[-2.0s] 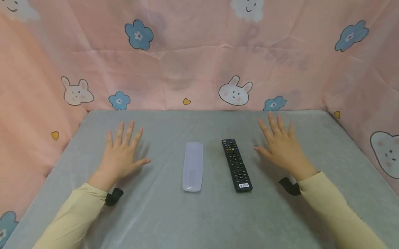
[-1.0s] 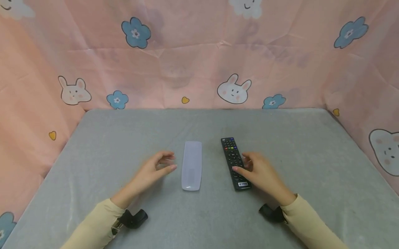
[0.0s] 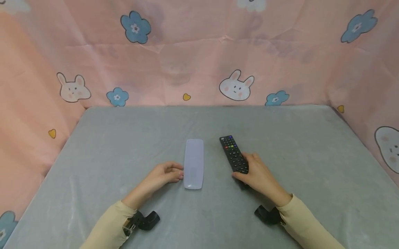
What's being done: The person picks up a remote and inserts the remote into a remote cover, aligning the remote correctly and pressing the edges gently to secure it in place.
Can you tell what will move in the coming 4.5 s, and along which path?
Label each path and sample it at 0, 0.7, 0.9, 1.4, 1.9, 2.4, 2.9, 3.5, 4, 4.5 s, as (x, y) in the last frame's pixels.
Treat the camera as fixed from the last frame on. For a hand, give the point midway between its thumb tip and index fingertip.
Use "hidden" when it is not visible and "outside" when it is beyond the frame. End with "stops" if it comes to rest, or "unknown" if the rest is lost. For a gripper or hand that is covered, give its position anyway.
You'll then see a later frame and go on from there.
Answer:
left hand: (188, 170) (189, 171) (189, 172) (189, 172) (189, 172) (189, 171) (191, 173) (193, 175) (199, 175) (192, 170)

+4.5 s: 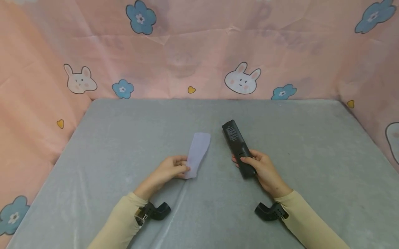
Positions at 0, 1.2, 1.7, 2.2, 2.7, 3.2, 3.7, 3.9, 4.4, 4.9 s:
black remote control: (239, 149) (238, 148) (243, 148) (240, 150) (240, 150) (234, 156) (227, 161) stops
translucent silicone remote cover: (197, 155) (183, 145) (174, 143) (189, 138) (204, 134) (202, 134) (200, 131) (200, 130) (200, 130) (204, 133)
left hand: (195, 163) (192, 155) (185, 149) (196, 132) (212, 129) (208, 131) (205, 128) (205, 127) (207, 128) (212, 131)
right hand: (244, 152) (244, 153) (244, 154) (242, 153) (243, 153) (238, 157) (232, 164) stops

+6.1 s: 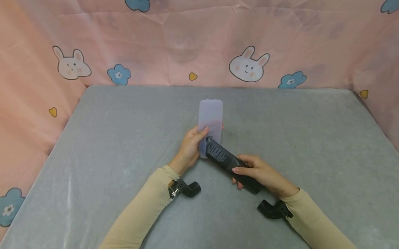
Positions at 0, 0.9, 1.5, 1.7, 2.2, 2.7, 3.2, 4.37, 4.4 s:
translucent silicone remote cover: (210, 129) (206, 125) (203, 128) (201, 127) (202, 125) (203, 126) (204, 126) stops

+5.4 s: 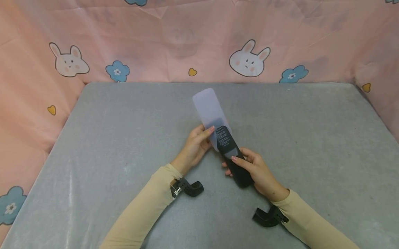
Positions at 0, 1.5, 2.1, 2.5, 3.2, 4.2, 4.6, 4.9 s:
black remote control: (231, 153) (230, 153) (230, 153) (230, 153) (228, 151) (224, 147) stops

